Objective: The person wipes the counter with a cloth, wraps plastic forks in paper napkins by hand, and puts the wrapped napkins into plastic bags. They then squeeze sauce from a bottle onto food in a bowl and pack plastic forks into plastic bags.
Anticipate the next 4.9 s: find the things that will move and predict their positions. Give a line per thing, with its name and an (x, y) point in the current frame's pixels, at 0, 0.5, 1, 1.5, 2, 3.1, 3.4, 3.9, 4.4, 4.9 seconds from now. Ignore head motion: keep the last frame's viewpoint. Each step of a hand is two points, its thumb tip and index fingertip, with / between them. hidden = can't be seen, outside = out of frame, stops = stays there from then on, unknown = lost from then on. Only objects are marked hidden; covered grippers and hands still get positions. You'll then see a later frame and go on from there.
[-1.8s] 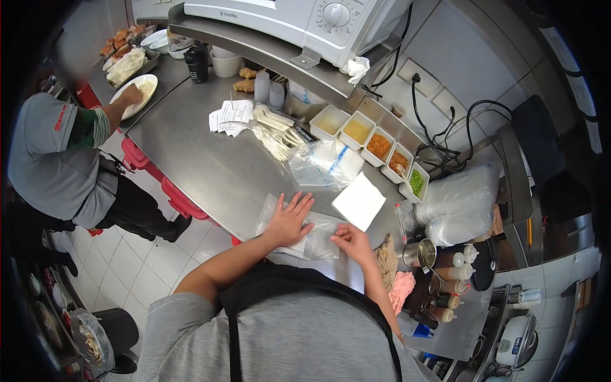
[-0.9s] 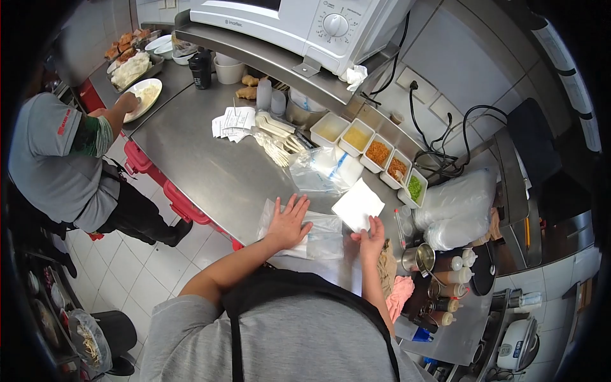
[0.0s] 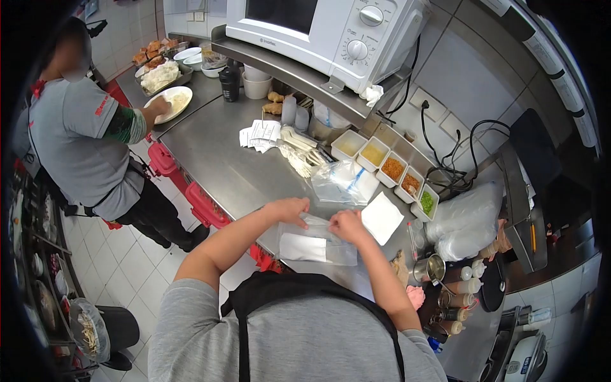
clear plastic bag with napkin-wrapped cutlery: (316, 243) (315, 214) (313, 227) (316, 229) (309, 226) (309, 224) (308, 222) (312, 224) (315, 223) (311, 242)
left hand: (305, 227)/(302, 216) (274, 226)/(280, 219) (303, 238)/(308, 216) (303, 238)/(308, 218) (269, 255)/(279, 241) (279, 207)/(275, 205) (279, 208)/(278, 203) (318, 225)/(326, 211) (314, 227)/(321, 210) (312, 237)/(328, 227)
right hand: (332, 233)/(333, 225) (345, 243)/(345, 237) (305, 240)/(318, 221) (316, 262)/(331, 241) (324, 256)/(326, 252) (344, 221)/(345, 230) (343, 219)/(346, 226) (343, 221)/(345, 224) (328, 232)/(344, 214) (343, 227)/(346, 223)

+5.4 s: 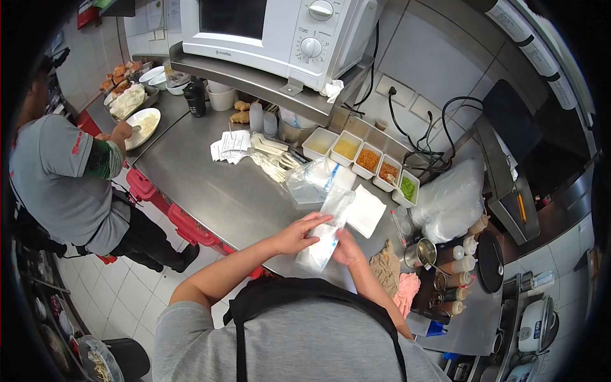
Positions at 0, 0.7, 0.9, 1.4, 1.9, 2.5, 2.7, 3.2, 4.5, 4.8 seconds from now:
clear plastic bag with napkin-wrapped cutlery: (326, 227) (328, 235) (327, 231) (322, 237) (321, 244) (320, 234) (326, 236) (381, 270) (425, 243) (422, 223)
left hand: (317, 241)/(334, 219) (311, 184)/(315, 154) (322, 224)/(328, 218) (321, 219)/(325, 222) (312, 219)/(315, 225) (318, 222)/(328, 214) (320, 227)/(334, 217) (375, 246)/(382, 244) (407, 230)/(410, 221) (404, 222)/(409, 210)
right hand: (334, 227)/(325, 217) (318, 250)/(317, 243) (319, 245)/(318, 238) (336, 224)/(333, 223) (337, 230)/(331, 228) (333, 227)/(331, 219) (338, 234)/(336, 227) (446, 293)/(450, 290) (450, 340)/(449, 339) (437, 292)/(436, 284)

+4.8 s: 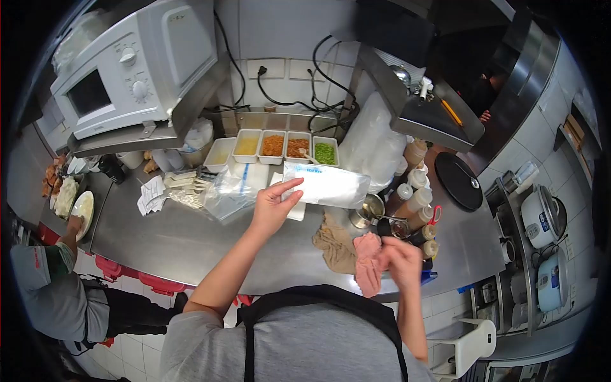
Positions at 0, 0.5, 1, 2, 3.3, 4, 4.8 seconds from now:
clear plastic bag with napkin-wrapped cutlery: (325, 185) (241, 171) (217, 165) (216, 212) (207, 208) (214, 235) (188, 175)
left hand: (302, 193)/(303, 179) (217, 187)/(215, 175) (192, 187)/(188, 176) (213, 208)/(211, 207) (189, 196)/(200, 199) (195, 215)/(205, 225) (174, 206)/(169, 205)
right hand: (386, 248)/(381, 239) (239, 184)/(247, 180) (206, 178)/(217, 173) (217, 207)/(216, 201) (212, 205)/(209, 196) (233, 234)/(237, 235) (277, 239)/(278, 243)

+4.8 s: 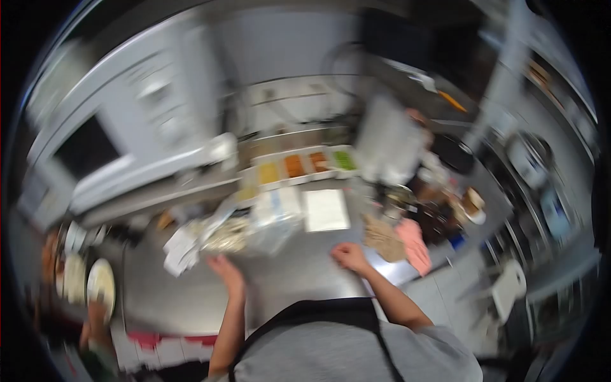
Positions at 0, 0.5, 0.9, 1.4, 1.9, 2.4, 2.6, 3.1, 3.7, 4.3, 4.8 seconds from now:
squeeze bottle of reddish-brown sauce: (432, 186) (432, 186) (434, 185) (445, 172) (484, 227) (482, 220) (484, 215) (484, 206) (486, 187) (424, 173) (424, 185)
left hand: (220, 255)/(209, 255) (286, 262)/(265, 253) (291, 259)/(272, 251) (283, 260)/(268, 254) (284, 258)/(272, 255) stops
right hand: (333, 252)/(334, 255) (364, 263)/(361, 262) (429, 188)/(436, 178) (460, 169)/(466, 164) (484, 218)/(489, 217) (482, 223)/(486, 219) (483, 219)/(488, 215) (487, 211)/(490, 208) (492, 180)/(492, 171) (422, 181)/(421, 163) (422, 189)/(424, 167)

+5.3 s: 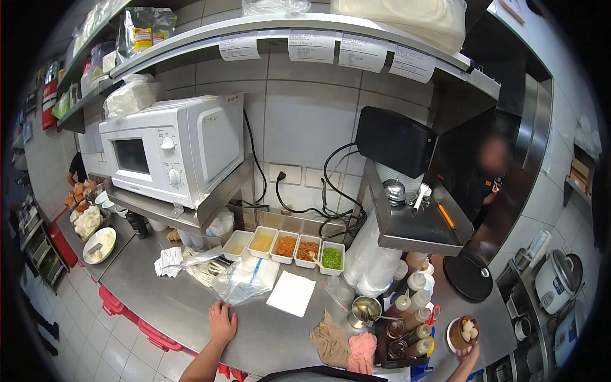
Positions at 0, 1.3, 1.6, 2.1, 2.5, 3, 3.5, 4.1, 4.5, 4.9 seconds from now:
bamboo steamer of dumplings on a white plate: (464, 333) (465, 267) stops
right hand: (477, 339)/(472, 341) (519, 199)/(541, 179) (498, 253)/(499, 242) (440, 365)/(448, 360) (429, 362)/(428, 354) unknown

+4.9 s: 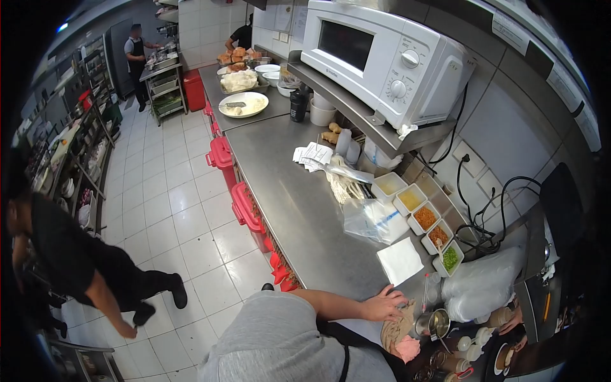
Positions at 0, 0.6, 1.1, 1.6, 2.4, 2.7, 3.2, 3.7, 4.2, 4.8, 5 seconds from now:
empty clear plastic bag: (370, 222) (370, 222) (370, 222) (370, 222) (370, 221) (360, 238) (347, 236) (291, 156) (312, 185) (312, 189) (312, 190)
cream plastic utensil: hidden hidden hidden hidden hidden hidden hidden (352, 194) (363, 209) (366, 217) (346, 209)
left hand: (395, 321)/(401, 316) (393, 321)/(396, 316) (393, 322)/(397, 318) (383, 300)/(397, 287) (362, 209)/(359, 208) (346, 234)/(343, 233) (333, 220)/(325, 209) (280, 142)/(269, 138) (299, 202)/(295, 196) (298, 205)/(298, 201) (302, 208)/(304, 203)
right hand: (402, 337)/(400, 339) (390, 348)/(390, 350) (389, 348)/(391, 351) (391, 351)/(394, 355) (389, 343)/(398, 349) (340, 271)/(344, 272) (342, 247)/(341, 251) (351, 200)/(353, 200) (370, 223)/(372, 222) (366, 222)/(366, 220) (357, 213)/(353, 206)

